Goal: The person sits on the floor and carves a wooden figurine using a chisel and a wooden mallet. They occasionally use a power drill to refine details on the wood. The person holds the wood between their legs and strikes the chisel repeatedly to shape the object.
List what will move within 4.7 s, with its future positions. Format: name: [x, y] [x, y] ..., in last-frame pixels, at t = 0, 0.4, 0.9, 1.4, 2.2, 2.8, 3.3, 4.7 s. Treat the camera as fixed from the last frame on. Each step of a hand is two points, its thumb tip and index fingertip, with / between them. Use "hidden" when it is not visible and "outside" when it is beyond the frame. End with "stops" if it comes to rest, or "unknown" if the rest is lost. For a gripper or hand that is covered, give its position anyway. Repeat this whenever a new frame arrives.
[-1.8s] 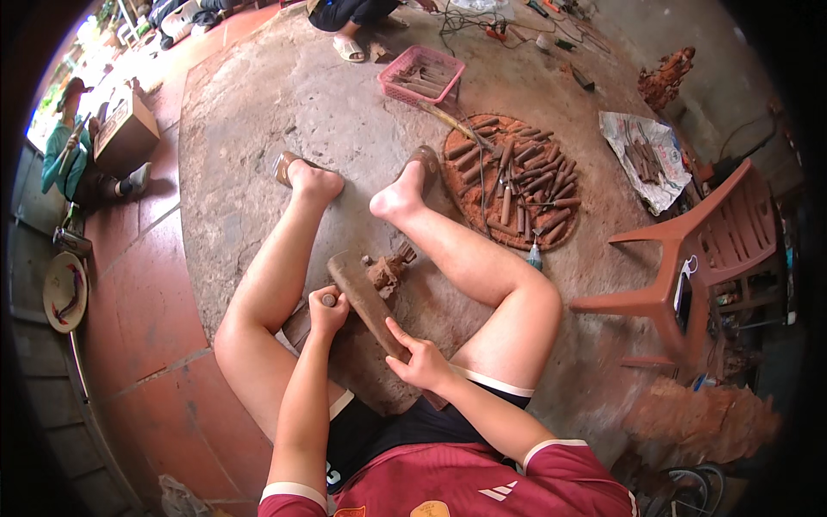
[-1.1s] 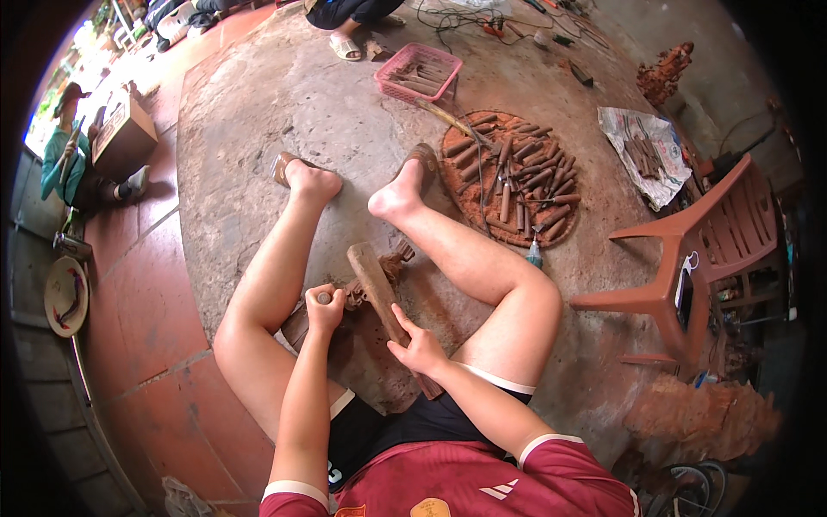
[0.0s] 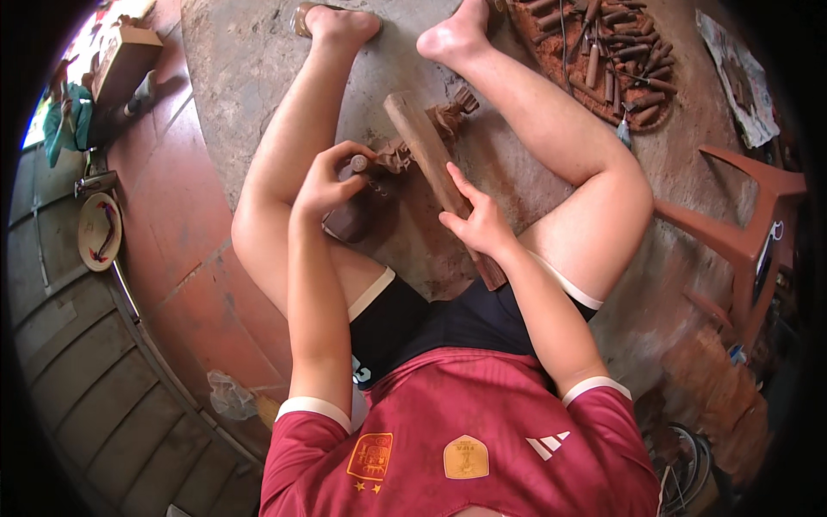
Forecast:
long flat wooden mallet: [445, 185] [446, 189] [447, 186] [472, 182] [494, 184] [466, 198] stops
wooden-handled chisel: [359, 165] [361, 169] [362, 169] [364, 170] [370, 177] [329, 172] [333, 165] hidden
left hand: [370, 177]/[373, 160] [372, 179]/[379, 158] [375, 181]/[379, 161] [367, 182]/[357, 147] [341, 147]/[335, 164] [337, 159]/[344, 170] [335, 171]/[324, 176] [398, 212]/[365, 180]
right hand: [446, 218]/[452, 164] [447, 219]/[453, 165] [447, 215]/[454, 162] [460, 209]/[473, 174] [481, 208]/[491, 185] [459, 215]/[486, 194] [452, 223]/[477, 196] [457, 219]/[483, 192]

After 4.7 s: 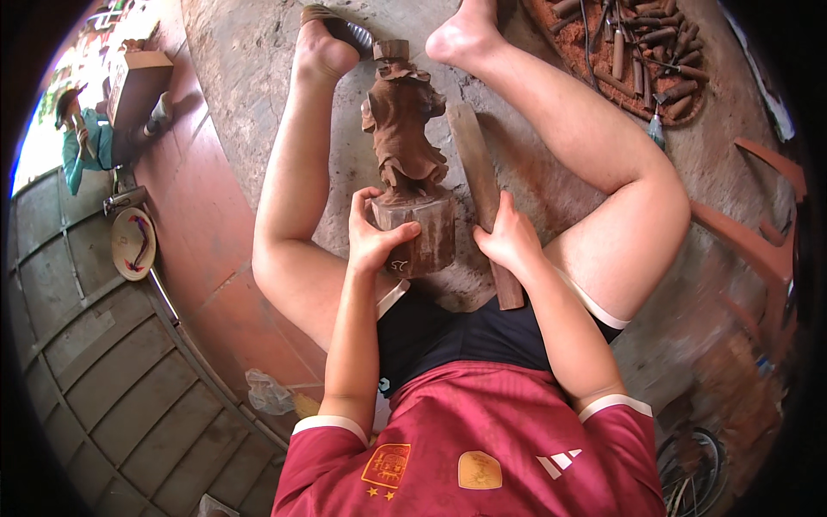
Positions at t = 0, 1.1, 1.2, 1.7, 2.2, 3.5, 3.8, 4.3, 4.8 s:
long flat wooden mallet: [486, 202] [492, 197] [493, 197] [503, 209] [522, 228] [472, 216] [459, 214] [439, 197] [362, 250]
wooden-handled chisel: hidden [351, 155] [356, 151] [397, 159] [401, 166] [398, 162] [395, 166] [387, 164] hidden
carved wooden figurine on a log base: [408, 165] [404, 133] [414, 141] [441, 145] [430, 152] stops
left hand: [416, 226]/[382, 193] [415, 201]/[376, 175] [416, 201]/[383, 173] [438, 200]/[379, 165] [405, 139]/[410, 164] [413, 151]/[408, 165] [416, 160]/[408, 164] [413, 162]/[405, 160] [399, 152]/[394, 149]
right hand: [481, 228]/[507, 196] [484, 221]/[510, 187] [484, 218]/[512, 188] [487, 219]/[503, 200] [504, 243]/[515, 224] [488, 270]/[500, 204] [474, 274]/[490, 207] [479, 263]/[478, 198] [345, 296]/[306, 258]

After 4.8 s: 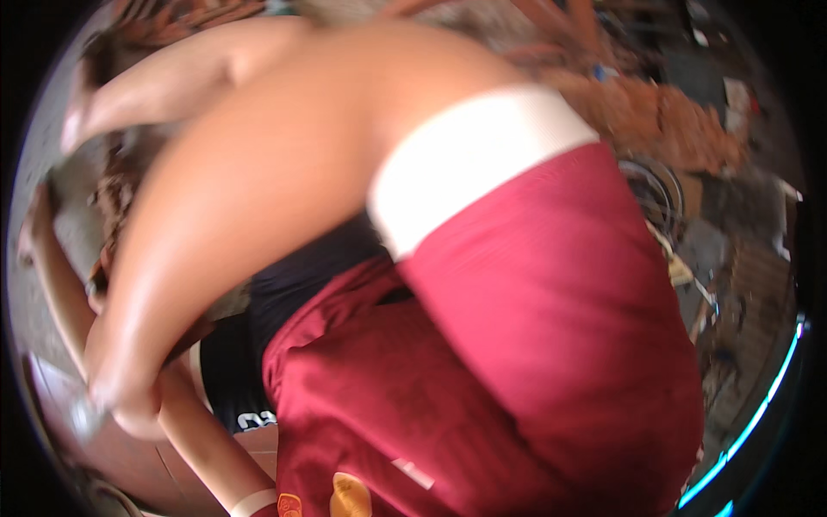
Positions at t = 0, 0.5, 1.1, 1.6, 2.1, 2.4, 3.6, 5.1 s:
long flat wooden mallet: [124, 349] [145, 423] [139, 227] [142, 273] [126, 260] [115, 274] [132, 321] [167, 160]
wooden-handled chisel: hidden hidden [119, 267] [118, 263] [118, 260] [116, 265] [108, 286] [104, 324]
carved wooden figurine on a log base: [114, 220] [114, 220] [114, 220] [114, 220] [114, 220] [114, 220] [114, 220] [107, 267]
left hand: [113, 250]/[110, 252] [111, 250]/[111, 258] [123, 241]/[122, 253] [131, 240]/[119, 236] [122, 246]/[123, 253] [122, 240]/[113, 241] [109, 258]/[114, 272] [100, 297]/[107, 301]
right hand: [141, 393]/[106, 394] [137, 460]/[107, 454] [180, 259]/[132, 198] [192, 280]/[137, 249] [185, 276]/[128, 244] [182, 285]/[124, 262] [190, 315]/[137, 313] [181, 200]/[171, 131]

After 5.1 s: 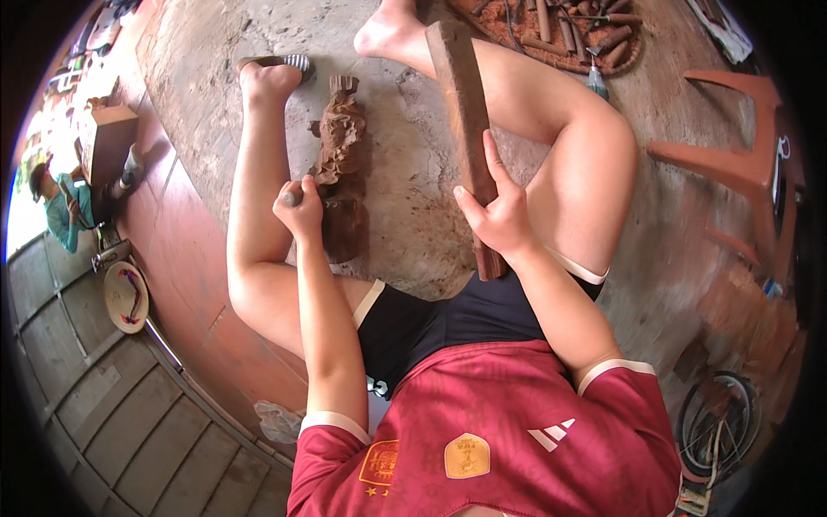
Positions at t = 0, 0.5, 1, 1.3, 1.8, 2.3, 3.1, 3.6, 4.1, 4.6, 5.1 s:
long flat wooden mallet: [474, 149] [427, 171] [436, 182] [438, 182] [437, 177] [437, 174] [439, 178] [440, 178] [432, 178] stops
wooden-handled chisel: [292, 198] [300, 194] [318, 198] [319, 199] [331, 188] [334, 185] [328, 187] [332, 188] [332, 194] [329, 190] [321, 189]
carved wooden figurine on a log base: [339, 165] [329, 170] [355, 183] [357, 181] [361, 164] [363, 164] [360, 168] [364, 163] [365, 165] [360, 162] [359, 162]
left hand: [307, 177]/[310, 185] [314, 179]/[311, 189] [336, 186]/[336, 195] [332, 177]/[338, 192] [341, 168]/[347, 186] [341, 166]/[346, 186] [339, 166]/[344, 187] [342, 166]/[343, 189] [341, 174]/[347, 192] [340, 170]/[346, 189] [336, 168]/[343, 186]
right hand: [463, 188]/[491, 130] [429, 190]/[459, 142] [438, 204]/[463, 164] [436, 196]/[457, 169] [436, 197]/[460, 178] [443, 198]/[465, 178] [439, 203]/[461, 180] [435, 206]/[460, 182] [442, 195]/[456, 163] [434, 204]/[452, 194] [428, 218]/[444, 208]

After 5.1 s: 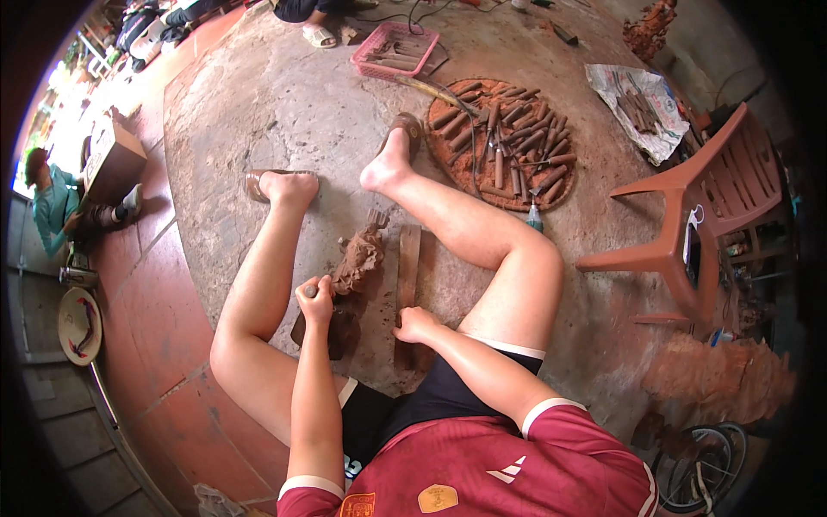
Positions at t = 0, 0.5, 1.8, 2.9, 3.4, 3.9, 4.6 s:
long flat wooden mallet: [407, 296] [407, 296] [407, 296] [409, 297] [412, 291] [412, 299] [432, 297]
wooden-handled chisel: [310, 291] [295, 289] hidden [302, 293] [326, 289] [324, 290] [352, 285]
carved wooden figurine on a log base: [348, 274] [344, 280] [320, 288] [341, 280] [350, 276] [350, 276] [361, 275]
left hand: [326, 276]/[329, 292] [311, 276]/[311, 293] [331, 290]/[346, 278] [316, 283]/[318, 290] [342, 281]/[341, 289] [341, 273]/[338, 292] [362, 273]/[356, 285]
right hand: [394, 331]/[407, 324] [374, 346]/[386, 330] [360, 354]/[391, 294] [398, 317]/[421, 300] [402, 308]/[427, 290] [406, 306]/[409, 313] [430, 341]/[427, 312]

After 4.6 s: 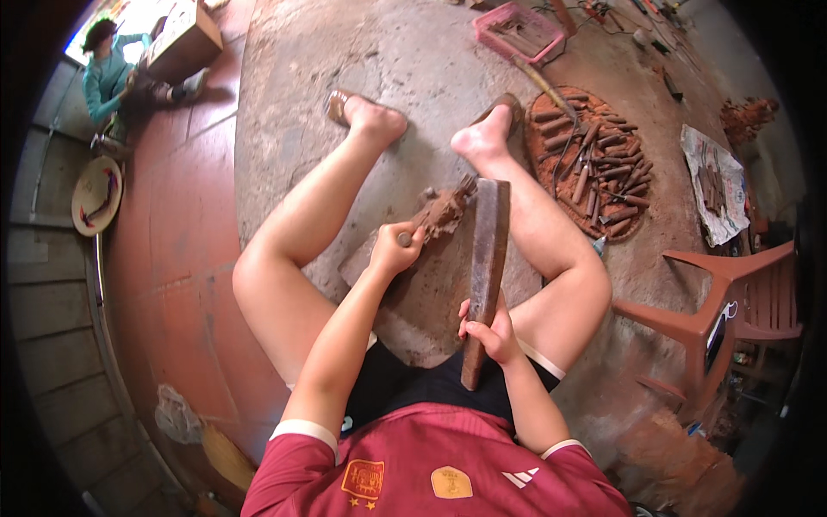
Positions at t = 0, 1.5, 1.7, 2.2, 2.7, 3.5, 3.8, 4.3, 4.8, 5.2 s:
long flat wooden mallet: [485, 280] [457, 284] [456, 283] [474, 282] [471, 274] [421, 280] [436, 294] [440, 287] [430, 282] [438, 279]
wooden-handled chisel: [404, 239] [405, 240] [409, 245] [369, 232] [383, 237] [378, 233] [376, 232] [370, 234] [368, 235] hidden
left hand: [420, 231]/[408, 240] [419, 234]/[414, 239] [420, 239]/[412, 246] [396, 228]/[387, 244] [405, 234]/[397, 249] [406, 230]/[397, 243] [402, 228]/[394, 245] stops
right hand: [468, 323]/[476, 294] [464, 322]/[464, 299] [462, 326]/[466, 297] [466, 313]/[465, 297] [463, 310]/[462, 291] [437, 333]/[432, 295] [434, 337]/[426, 300] [435, 329]/[422, 289] [423, 322]/[408, 284] [427, 313]/[411, 277]

